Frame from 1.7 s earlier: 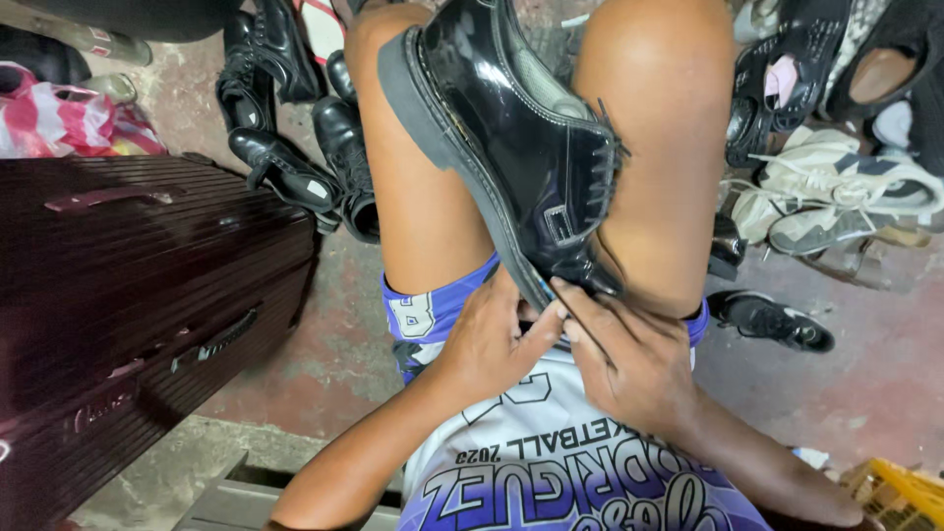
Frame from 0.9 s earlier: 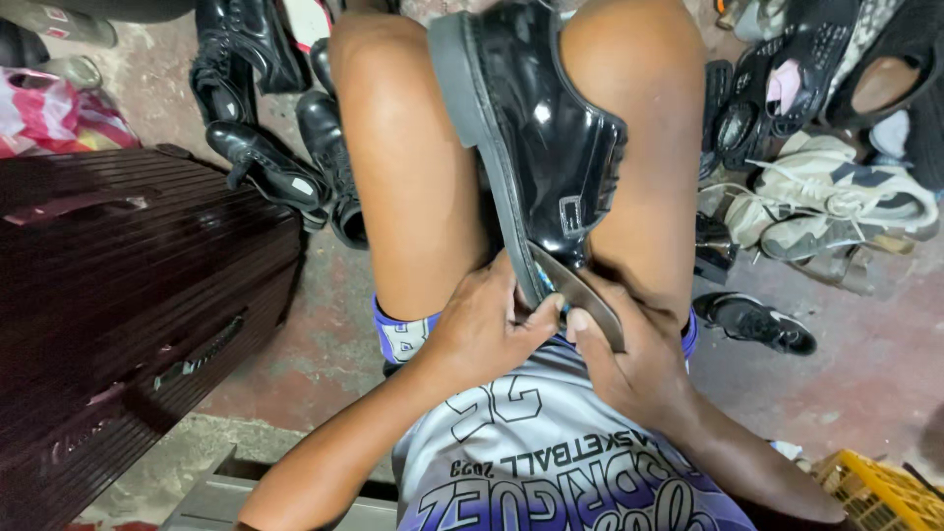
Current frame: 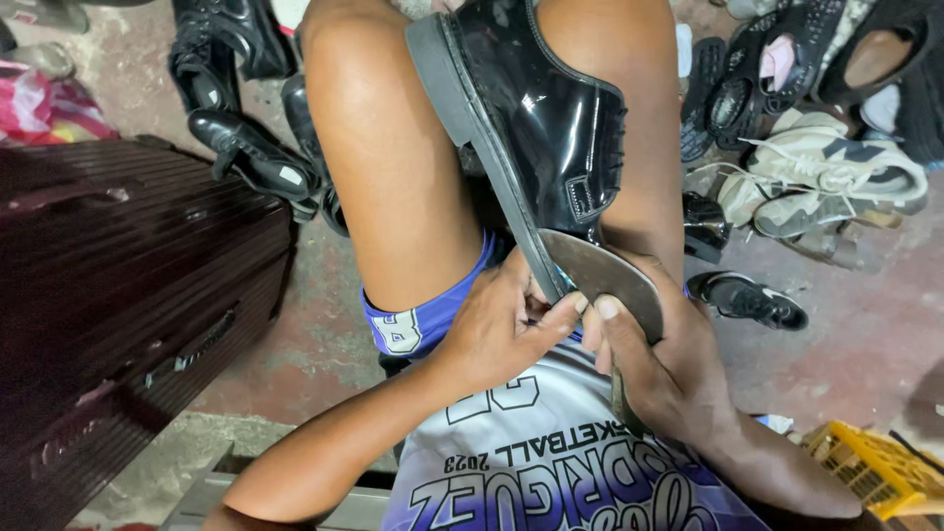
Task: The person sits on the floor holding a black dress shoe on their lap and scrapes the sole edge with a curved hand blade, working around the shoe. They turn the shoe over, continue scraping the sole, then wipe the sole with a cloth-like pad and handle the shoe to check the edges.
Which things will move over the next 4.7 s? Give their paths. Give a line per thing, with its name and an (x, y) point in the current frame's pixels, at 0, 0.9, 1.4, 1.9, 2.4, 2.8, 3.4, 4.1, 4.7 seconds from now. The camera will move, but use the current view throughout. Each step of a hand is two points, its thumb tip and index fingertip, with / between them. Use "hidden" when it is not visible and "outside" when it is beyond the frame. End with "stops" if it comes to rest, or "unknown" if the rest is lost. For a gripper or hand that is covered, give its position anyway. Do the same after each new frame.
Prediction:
glossy black dress shoe with buckle: (531, 140) (534, 146) (553, 129) (552, 136) (511, 169) (490, 56) outside (539, 74) (516, 76)
curved metal hand blade: (608, 285) (573, 317) (594, 271) (547, 294) (840, 177) hidden hidden hidden hidden
left hand: (576, 307)/(555, 261) (577, 315)/(561, 276) (574, 291)/(555, 243) (562, 298)/(552, 246) (515, 294)/(529, 267) (497, 165)/(518, 154) (523, 86)/(539, 74) (599, 247)/(549, 206) (475, 194)/(450, 161)
right hand: (604, 303)/(591, 273) (594, 335)/(563, 277) (586, 279)/(584, 230) (561, 307)/(551, 241) (809, 181)/(821, 150) (654, 51)/(675, 51) outside (606, 226)/(587, 184) (504, 218)/(485, 159)

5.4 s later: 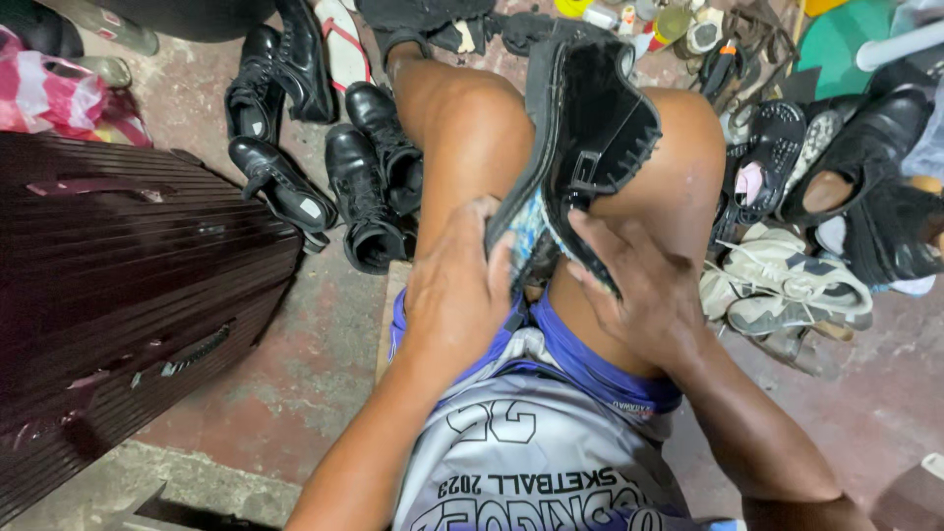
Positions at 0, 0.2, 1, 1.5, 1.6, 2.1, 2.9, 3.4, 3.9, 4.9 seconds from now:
glossy black dress shoe with buckle: (575, 159) (577, 166) (597, 266) (610, 254) (609, 257) (626, 220) (592, 207) (563, 226) (484, 218) (443, 195)
left hand: (513, 235)/(495, 212) (550, 254)/(524, 238) (643, 295)/(612, 202) (635, 244)/(549, 203) (624, 240)/(534, 214) (570, 212)/(503, 233) (609, 237)/(542, 157) (584, 390)/(550, 399) (559, 295)/(523, 328) (498, 331)/(430, 298)
right hand: (578, 265)/(579, 217) (591, 279)/(588, 234) (683, 314)/(674, 300) (665, 361)/(735, 310) (649, 336)/(706, 300) (759, 225)/(728, 151) (682, 233)/(692, 139) (705, 263)/(730, 188) (586, 324)/(615, 238) (493, 298)/(504, 240)

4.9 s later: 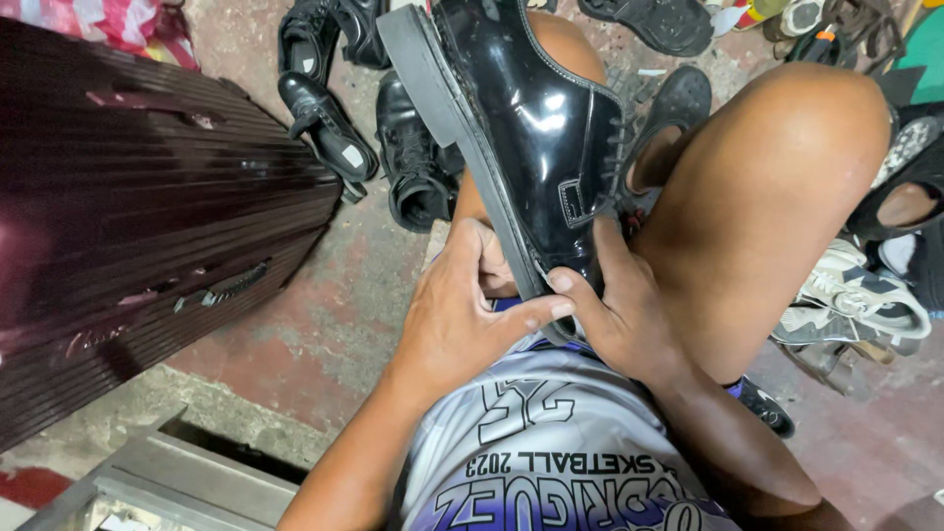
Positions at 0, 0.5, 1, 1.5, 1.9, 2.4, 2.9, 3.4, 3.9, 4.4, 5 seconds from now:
glossy black dress shoe with buckle: (524, 155) (546, 138) (564, 129) (579, 117) (585, 116) (601, 107) (596, 116) (607, 115) (590, 142) (699, 85) (638, 186)
curved metal hand blade: hidden hidden (776, 179) (736, 165) (755, 173) (734, 302) (681, 296) (655, 289) (643, 308) (672, 260) (666, 351)
left hand: (565, 306)/(495, 262) (564, 276)/(525, 225) (614, 271)/(566, 216) (630, 263)/(597, 207) (626, 264)/(585, 210) (635, 263)/(600, 209) (629, 272)/(589, 235) (630, 283)/(599, 243) (632, 278)/(609, 227) (652, 235)/(635, 175) (625, 332)/(608, 289)
right hand: (559, 271)/(576, 212) (632, 296)/(667, 218) (779, 168)/(779, 167) (698, 165)/(740, 154) (789, 116)/(768, 129) (753, 335)/(723, 342) (686, 333)/(669, 349) (658, 332)/(646, 310) (654, 330)/(653, 307) (668, 295)/(663, 280) (664, 371)/(651, 378)

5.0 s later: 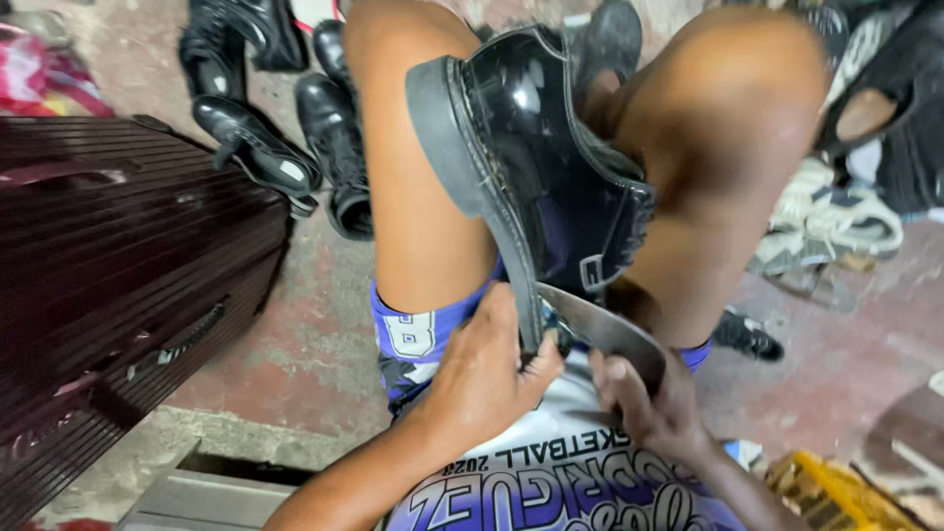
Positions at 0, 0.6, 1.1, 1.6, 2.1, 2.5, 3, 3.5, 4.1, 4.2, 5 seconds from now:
glossy black dress shoe with buckle: (543, 184) (574, 162) (560, 180) (576, 187) (588, 179) (567, 224) (559, 202) (564, 159) (562, 188) (561, 182) (550, 180)
curved metal hand blade: (609, 335) (605, 290) (613, 308) (620, 320) (584, 331) (625, 401) (617, 324) (591, 295) (584, 320) (599, 303) (545, 311)
left hand: (554, 335)/(531, 294) (572, 292)/(545, 260) (560, 293)/(544, 271) (566, 300)/(550, 277) (556, 291)/(551, 255) (578, 352)/(571, 294) (563, 314)/(549, 280) (554, 287)/(536, 240) (557, 301)/(543, 260) (556, 299)/(540, 266) (546, 301)/(539, 252)
right hand: (609, 356)/(600, 362) (607, 309)/(592, 295) (627, 330)/(602, 309) (625, 350)/(604, 327) (582, 343)/(584, 297) (612, 396)/(611, 357) (618, 342)/(606, 325) (585, 317)/(588, 290) (582, 336)/(587, 294) (594, 328)/(584, 304) (558, 334)/(552, 277)

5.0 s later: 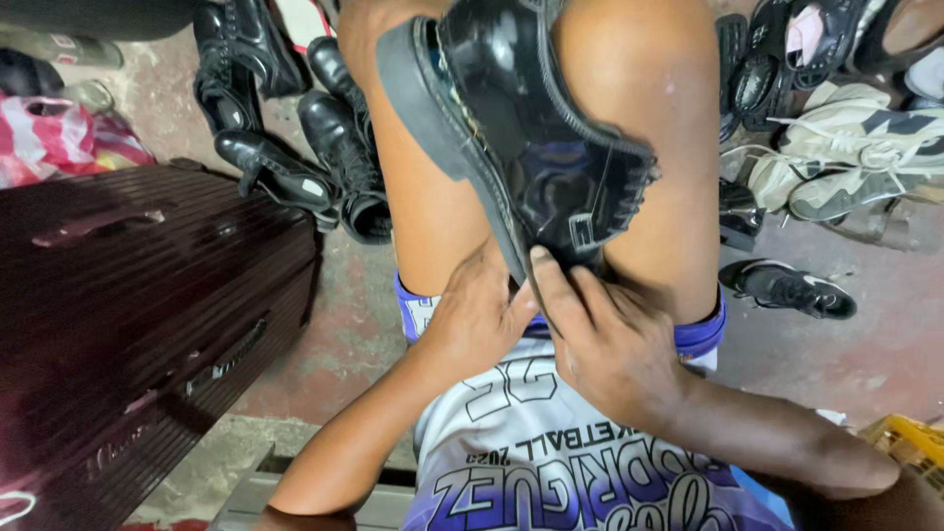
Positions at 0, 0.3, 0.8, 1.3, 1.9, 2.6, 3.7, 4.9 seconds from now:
glossy black dress shoe with buckle: (528, 150) (513, 157) (514, 148) (523, 145) (524, 139) (519, 152) (512, 157) (509, 153)
curved metal hand blade: (540, 288) (538, 294) (553, 278) (563, 263) (559, 268) (554, 273) (496, 271) (533, 274)
left hand: (542, 278)/(529, 228) (525, 279)/(506, 220) (519, 247)/(513, 233) (521, 242)/(515, 229) (519, 249)/(512, 220) (512, 244)/(508, 222) (502, 238)/(503, 212) (499, 245)/(498, 219)
right hand: (560, 310)/(540, 252) (552, 314)/(534, 252) (554, 301)/(551, 243) (566, 286)/(559, 244) (549, 293)/(540, 240) (552, 293)/(553, 242) (530, 292)/(501, 244) (530, 284)/(524, 238)

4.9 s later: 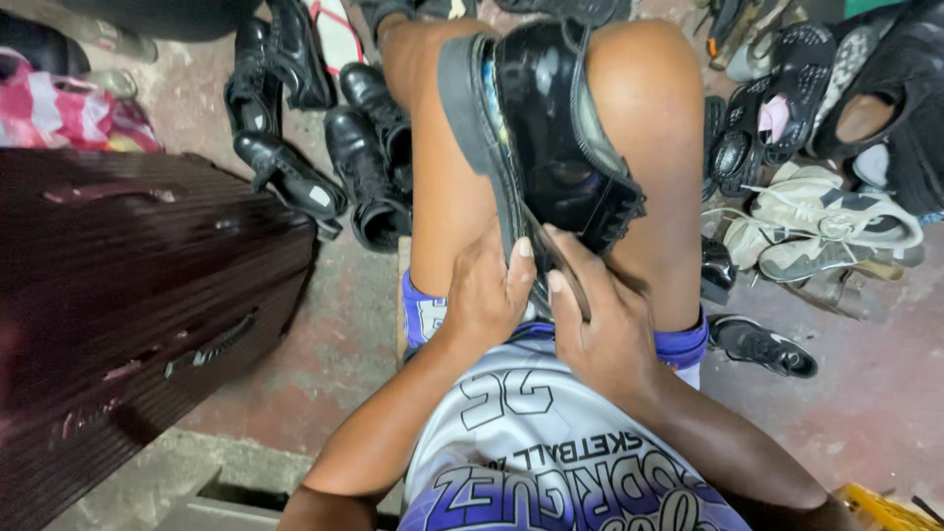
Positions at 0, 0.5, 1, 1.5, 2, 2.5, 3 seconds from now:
glossy black dress shoe with buckle: (543, 159) (539, 148) (544, 154) (549, 160) (527, 181) (548, 164) (591, 167)
curved metal hand blade: (559, 263) (533, 248) (575, 245) (729, 138) (826, 108) (742, 102) hidden
left hand: (525, 241)/(523, 220) (523, 234)/(522, 212) (525, 241)/(522, 220) (533, 240)/(519, 223) (469, 92)/(462, 73) (487, 80)/(475, 65) (552, 94)/(525, 60)
right hand: (555, 273)/(555, 229) (542, 259)/(540, 213) (570, 259)/(566, 215) (712, 182)/(721, 134) (805, 109)/(827, 68) (723, 82)/(758, 58) (580, 221)/(604, 193)

